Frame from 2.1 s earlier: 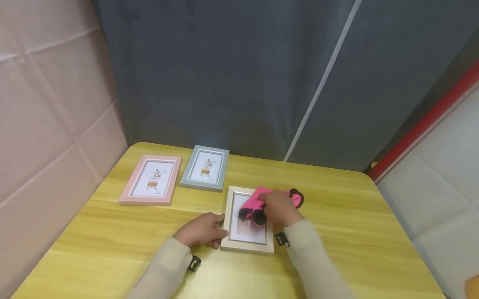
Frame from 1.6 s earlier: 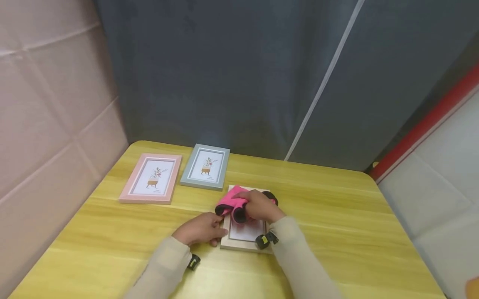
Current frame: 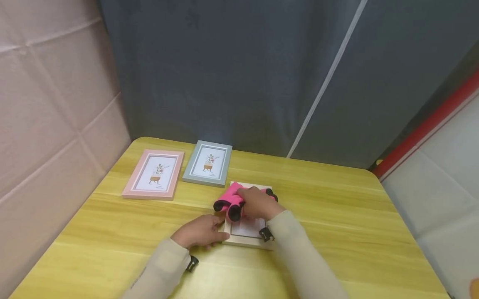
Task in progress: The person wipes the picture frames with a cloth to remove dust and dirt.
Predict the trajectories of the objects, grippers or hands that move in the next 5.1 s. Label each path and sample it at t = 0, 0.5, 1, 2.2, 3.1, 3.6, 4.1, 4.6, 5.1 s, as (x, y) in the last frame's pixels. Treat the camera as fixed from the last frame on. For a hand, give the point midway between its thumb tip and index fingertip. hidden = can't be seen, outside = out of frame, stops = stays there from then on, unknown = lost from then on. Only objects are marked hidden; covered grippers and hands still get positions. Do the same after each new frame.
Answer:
pink cloth with black trim: (234, 201) (232, 237) (233, 200) (261, 236) (260, 235) (252, 236) (307, 203) (334, 211) (333, 212)
cream picture frame: (250, 215) (250, 214) (250, 215) (249, 214) (249, 213) (249, 213) (250, 214) (224, 227) (181, 224)
left hand: (229, 229) (228, 229) (229, 229) (228, 212) (228, 212) (228, 211) (227, 213) (201, 224) (156, 223)
right hand: (239, 206) (240, 238) (240, 206) (261, 242) (259, 241) (252, 241) (311, 203) (340, 214) (341, 215)

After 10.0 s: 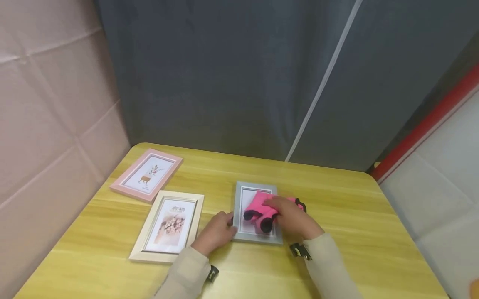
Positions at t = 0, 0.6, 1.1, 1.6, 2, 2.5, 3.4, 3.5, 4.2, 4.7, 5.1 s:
pink cloth with black trim: (265, 209) (262, 217) (278, 189) (259, 196) (246, 196) (271, 198) (246, 232) (245, 238) (245, 203) (244, 238) (244, 208)
left hand: (235, 223) (235, 225) (232, 232) (234, 229) (235, 229) (235, 229) (236, 231) (237, 229) (232, 236) (235, 230) (232, 236)
right hand: (266, 211) (266, 219) (278, 191) (260, 203) (247, 201) (272, 204) (246, 228) (243, 237) (251, 210) (250, 241) (249, 213)

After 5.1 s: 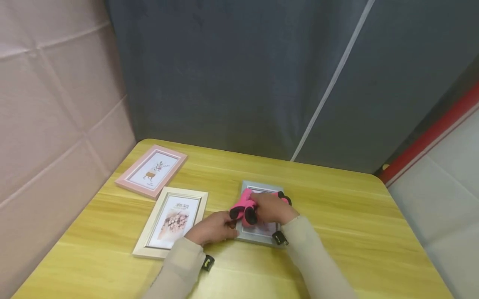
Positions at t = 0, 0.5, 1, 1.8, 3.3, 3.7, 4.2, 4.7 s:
pink cloth with black trim: (248, 207) (248, 218) (246, 221) (252, 216) (249, 233) (255, 232) (259, 230) (268, 232)
left hand: (236, 235) (237, 234) (238, 233) (236, 234) (238, 217) stops
right hand: (254, 213) (255, 220) (247, 227) (252, 217) (249, 237) (262, 237) (259, 232) (268, 236)

